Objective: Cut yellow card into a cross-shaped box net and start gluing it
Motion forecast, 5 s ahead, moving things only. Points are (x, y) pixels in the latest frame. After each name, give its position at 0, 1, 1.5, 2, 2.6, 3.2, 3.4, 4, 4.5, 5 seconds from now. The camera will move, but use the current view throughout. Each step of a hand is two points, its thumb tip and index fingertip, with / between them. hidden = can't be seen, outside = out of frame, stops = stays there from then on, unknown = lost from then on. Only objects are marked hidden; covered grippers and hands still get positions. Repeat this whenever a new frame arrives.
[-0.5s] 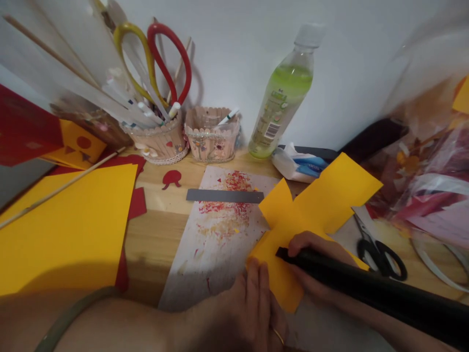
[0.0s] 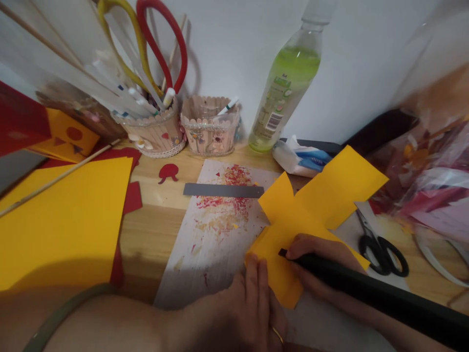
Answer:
yellow cross-shaped card box net: (309, 215) (291, 211) (292, 208) (290, 210) (284, 210) (275, 210) (276, 210) (271, 210) (257, 213) (257, 214)
long black pen-style craft knife: (381, 295) (399, 272) (387, 281) (384, 289) (395, 297) (395, 307) (398, 310) (407, 326) (405, 317) (407, 330)
left hand: (272, 308)/(267, 287) (286, 328)/(287, 294) (267, 306)/(280, 281) (267, 308)/(279, 282) (273, 313)/(282, 286) (290, 325)/(287, 289) (287, 322)/(287, 288) (290, 324)/(290, 289) (285, 315)/(287, 285) (286, 323)/(285, 288)
right hand: (290, 263)/(290, 262) (290, 260)/(286, 261) (292, 263)/(288, 266) (295, 263)/(290, 269) (296, 264)/(294, 268) (297, 263)/(294, 271) (299, 263)/(296, 271) (302, 266)/(300, 278) (300, 269)/(298, 276) (304, 274)/(302, 281)

